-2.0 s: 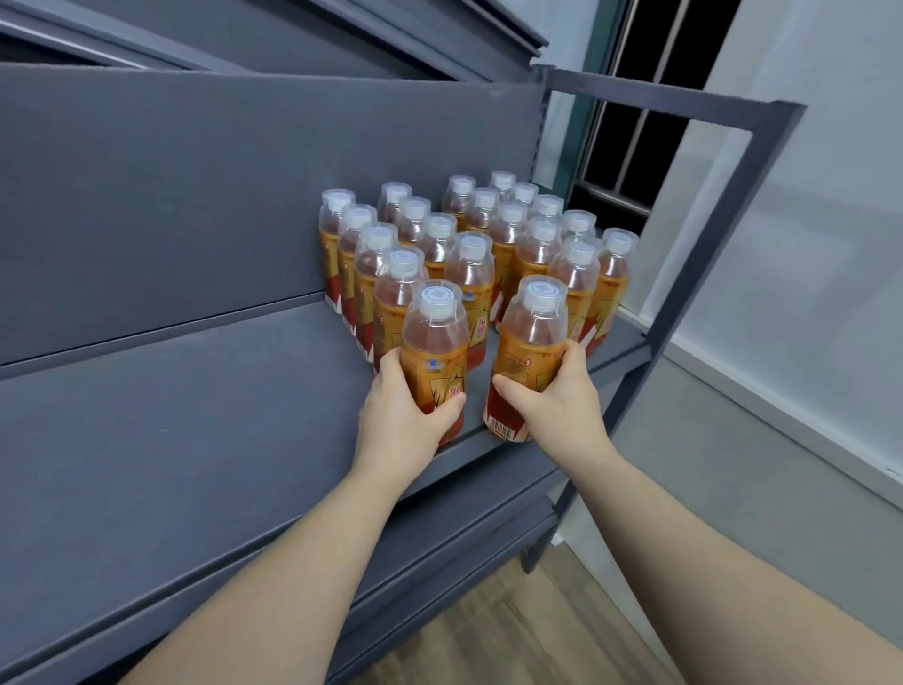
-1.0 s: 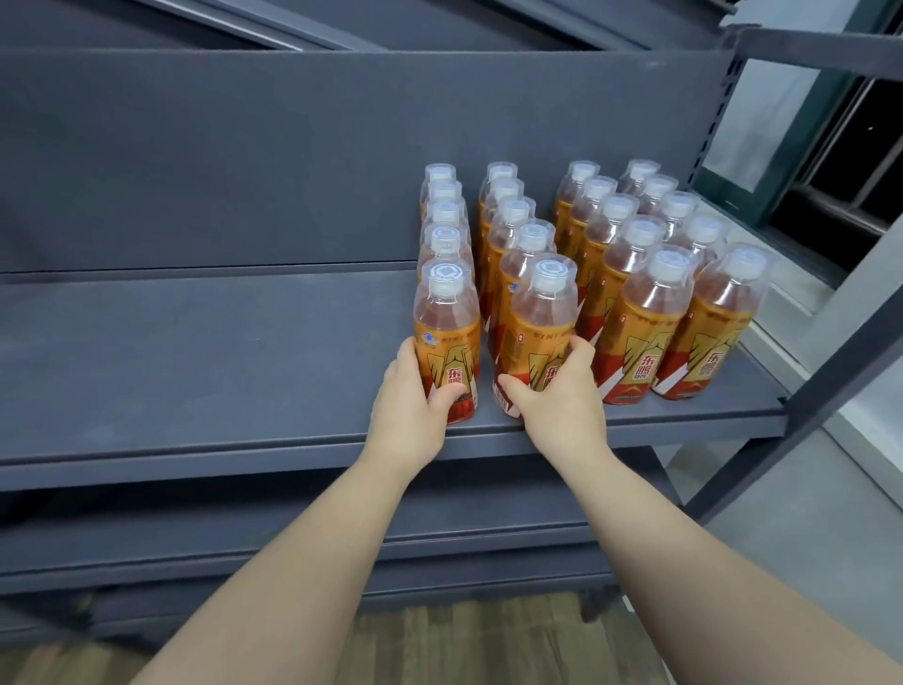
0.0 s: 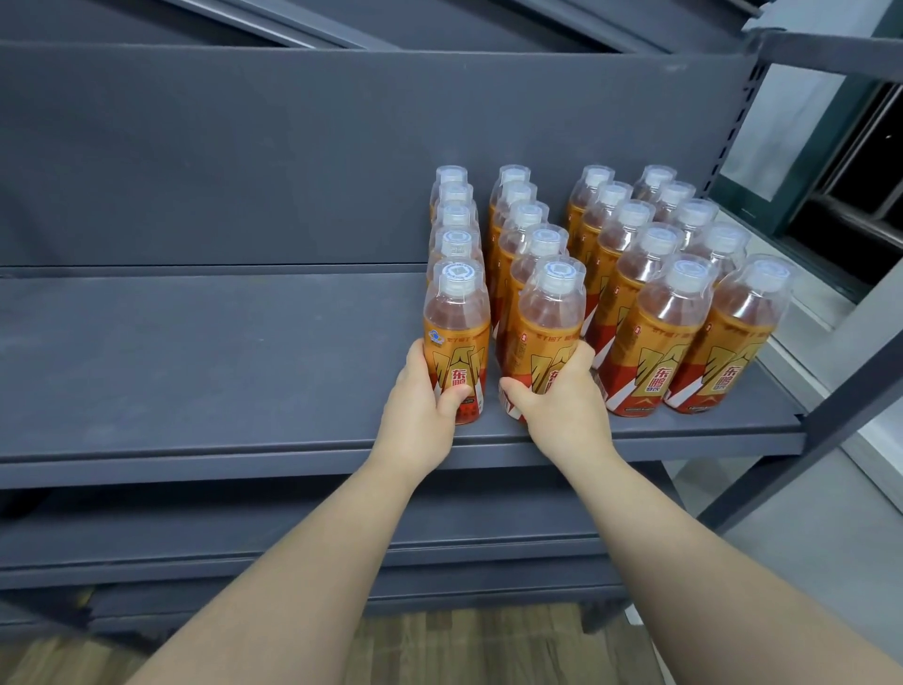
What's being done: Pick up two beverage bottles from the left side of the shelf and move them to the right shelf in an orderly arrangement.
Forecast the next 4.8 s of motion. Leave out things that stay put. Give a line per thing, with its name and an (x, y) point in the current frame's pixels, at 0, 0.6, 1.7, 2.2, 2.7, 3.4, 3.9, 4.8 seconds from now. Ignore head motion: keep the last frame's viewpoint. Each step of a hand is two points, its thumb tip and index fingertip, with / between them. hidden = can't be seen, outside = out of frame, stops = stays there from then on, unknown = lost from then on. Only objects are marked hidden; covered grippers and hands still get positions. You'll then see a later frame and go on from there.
orange drink bottle with clear cap: (457, 340) (456, 341) (439, 357) hidden hidden hidden hidden hidden
orange drink bottle with clear cap: (545, 339) (545, 340) (522, 362) hidden hidden hidden hidden hidden
left hand: (464, 378)/(436, 336) (464, 384)/(431, 336) (172, 470)/(120, 427) outside outside outside outside outside
right hand: (506, 374)/(566, 341) (501, 378)/(564, 343) (205, 465)/(227, 394) outside outside outside outside outside

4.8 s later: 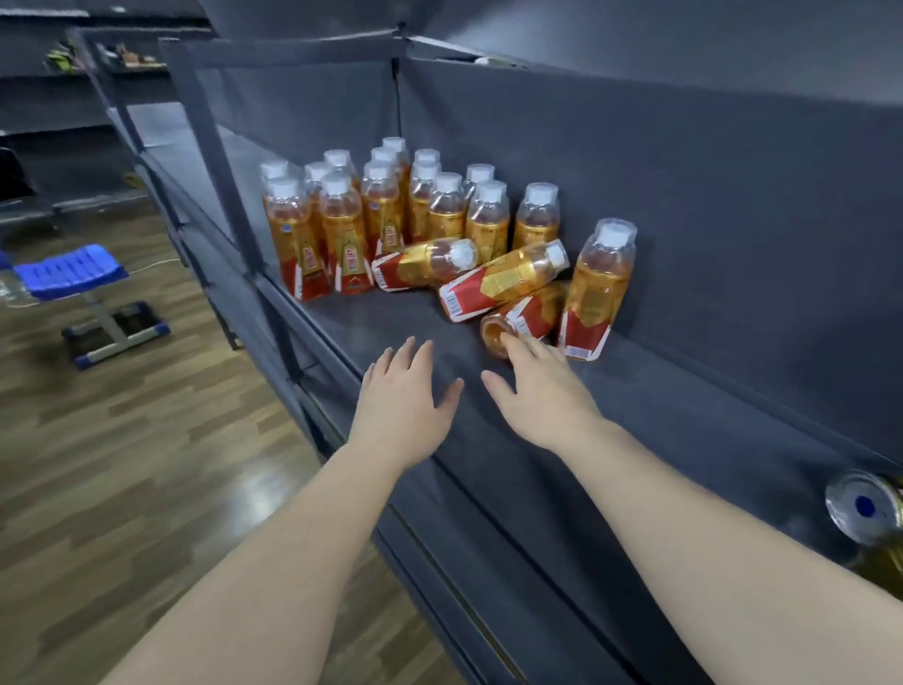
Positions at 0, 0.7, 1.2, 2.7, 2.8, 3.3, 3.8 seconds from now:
orange drink bottle with clear cap: (504, 280) (504, 280) (501, 283) (574, 306) stops
orange drink bottle with clear cap: (597, 290) (597, 290) (599, 290) (667, 332) stops
left hand: (458, 377)/(425, 337) (551, 317)/(525, 291) (551, 345)/(530, 301) (578, 353)/(556, 289) (583, 350)/(557, 287) (592, 336)/(559, 289) (592, 333)/(556, 291)
right hand: (486, 366)/(504, 326) (581, 325)/(642, 298) (568, 298)/(624, 284) (624, 336)/(699, 326) (620, 336)/(704, 325) (624, 337)/(695, 331) (625, 339)/(691, 336)

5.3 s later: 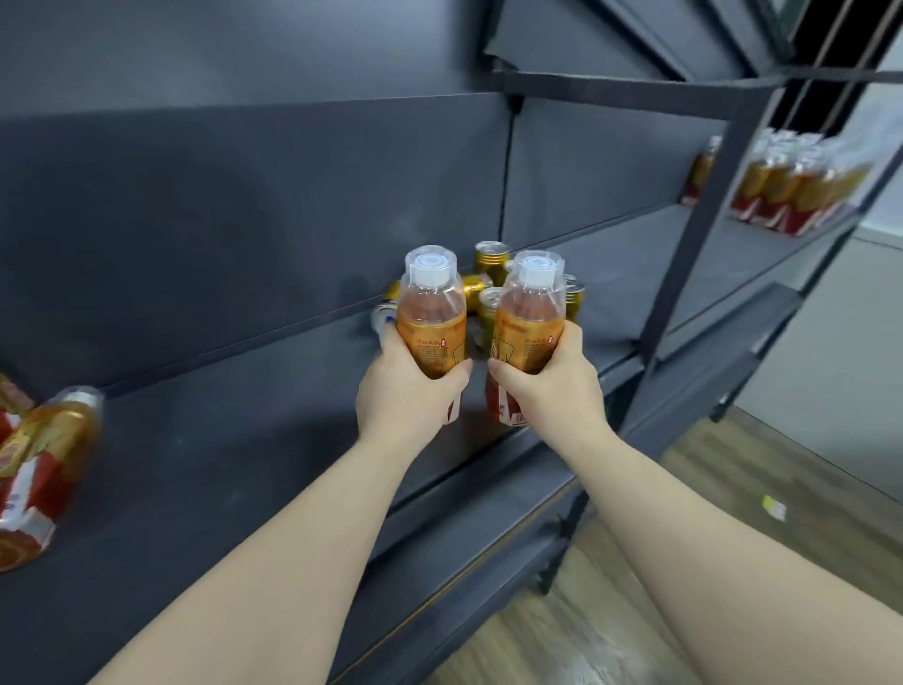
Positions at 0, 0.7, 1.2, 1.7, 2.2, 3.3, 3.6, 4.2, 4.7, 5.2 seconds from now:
orange drink bottle with clear cap: (432, 332) (871, 383) outside outside outside (742, 192) (723, 186) (691, 190) (684, 184) (681, 185)
orange drink bottle with clear cap: (526, 336) outside outside outside outside (790, 192) (752, 186) (713, 184) (701, 182) (703, 181)
left hand: (474, 355)/(409, 325) outside/(835, 372) outside/(899, 317) outside outside (756, 201)/(720, 196) (732, 194)/(699, 190) (697, 199)/(670, 194) (690, 198)/(663, 188) (686, 202)/(660, 192)
right hand: (490, 354)/(538, 325) outside outside outside outside (770, 205)/(782, 191) (739, 198)/(743, 185) (704, 193)/(704, 181) (692, 195)/(695, 180) (695, 196)/(698, 183)

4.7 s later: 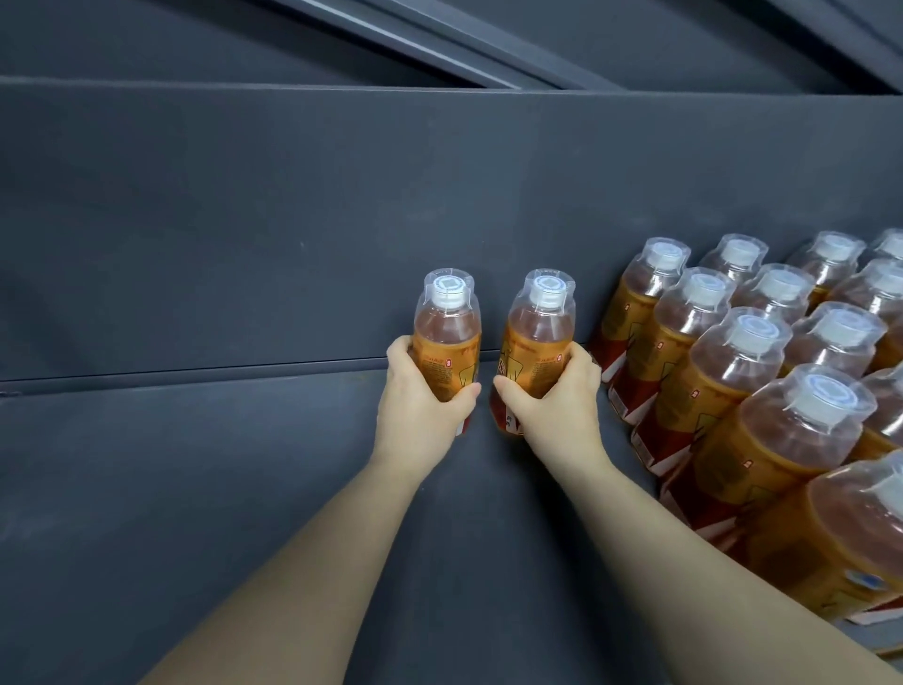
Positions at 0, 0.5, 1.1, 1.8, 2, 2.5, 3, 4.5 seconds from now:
orange drink bottle with clear cap: (446, 350) (445, 348) (448, 345) (447, 325) (449, 323) (449, 323) (458, 324) (458, 324)
orange drink bottle with clear cap: (533, 350) (529, 352) (534, 347) (533, 318) (532, 317) (532, 317) (530, 317) hidden
left hand: (478, 381)/(421, 337) (464, 389)/(416, 344) (477, 396)/(420, 345) (465, 367)/(423, 323) (464, 365)/(423, 320) (467, 366)/(421, 318) (447, 378)/(401, 342) outside
right hand: (496, 375)/(558, 335) (502, 380)/(552, 345) (484, 385)/(549, 343) (509, 361)/(544, 324) (509, 359)/(542, 323) (501, 361)/(552, 323) (515, 384)/(538, 363) outside

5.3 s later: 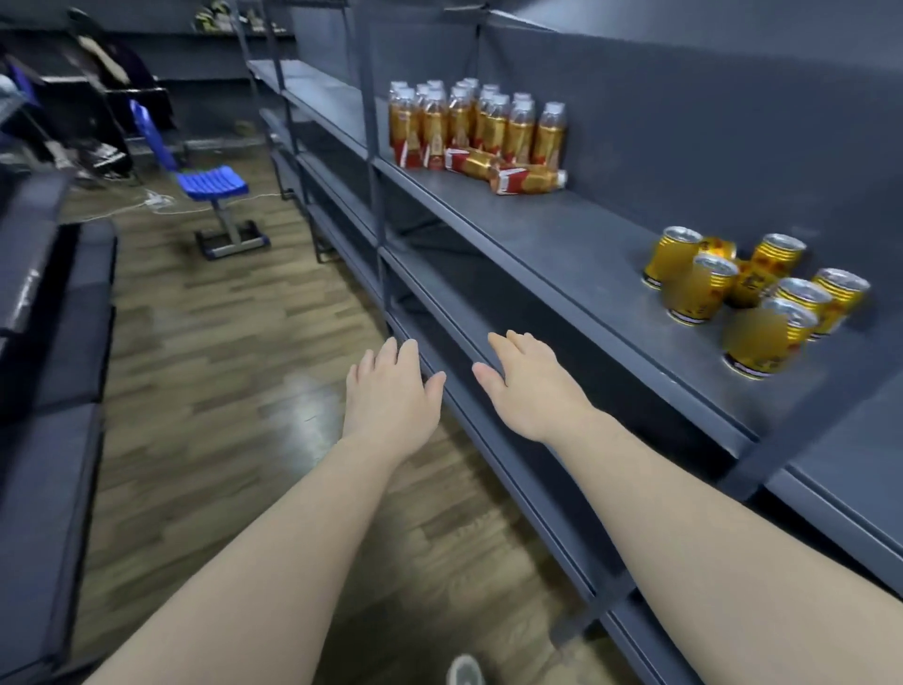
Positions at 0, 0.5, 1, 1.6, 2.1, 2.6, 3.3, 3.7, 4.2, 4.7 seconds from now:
orange drink bottle with clear cap: (473, 164) (473, 164) (473, 164) (473, 164) (473, 164) (473, 164) (477, 159) (499, 131) (501, 136) (503, 140)
orange drink bottle with clear cap: (528, 179) (528, 179) (528, 179) (528, 179) (528, 179) (528, 179) (523, 182) (535, 154) stops
left hand: (436, 372)/(411, 365) (405, 272)/(381, 260) (418, 233)/(401, 221) (419, 198)/(410, 187) (465, 171)/(457, 156) (484, 175)/(494, 145) (487, 174)/(498, 150) (511, 144)/(503, 127) (515, 144)/(503, 130) (512, 157)/(504, 134)
right hand: (479, 361)/(495, 330) (433, 260)/(443, 242) (440, 227)/(452, 214) (438, 190)/(453, 182) (488, 156)/(505, 149) (529, 159)/(556, 169) (526, 164)/(550, 184) (531, 153)/(558, 153) (518, 154)/(555, 141) (513, 164)/(546, 154)

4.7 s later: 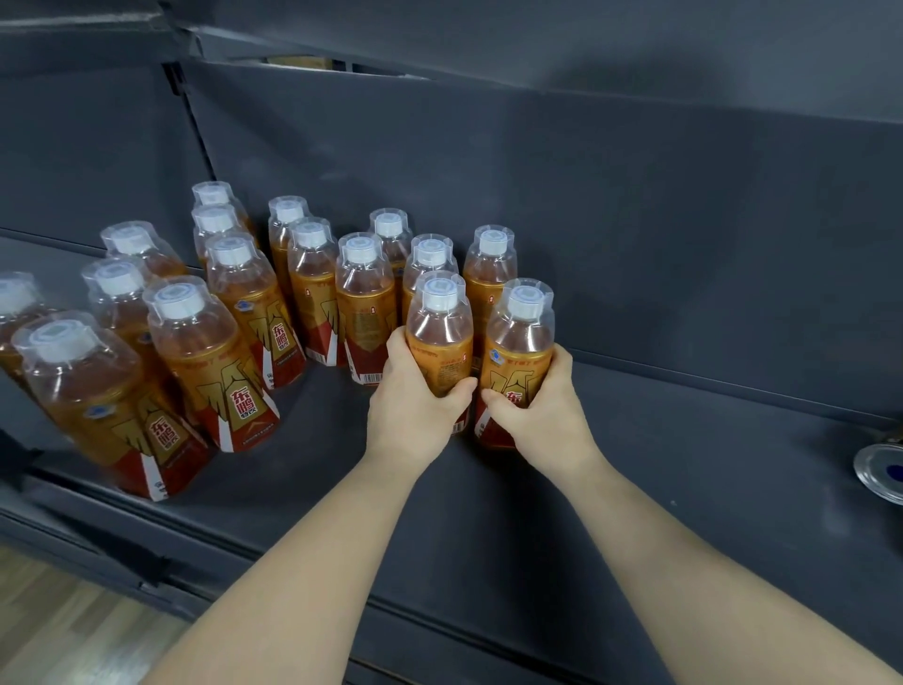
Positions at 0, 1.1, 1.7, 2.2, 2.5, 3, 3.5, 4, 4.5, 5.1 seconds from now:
orange drink bottle with clear cap: (439, 350) (443, 353) (771, 482) outside hidden hidden hidden hidden hidden hidden
orange drink bottle with clear cap: (514, 363) (527, 372) outside hidden hidden hidden hidden hidden hidden hidden
left hand: (475, 377)/(412, 321) (479, 378)/(425, 330) (815, 535)/(746, 432) outside unknown
right hand: (482, 390)/(530, 339) (492, 388)/(547, 343) (837, 562)/outside unknown

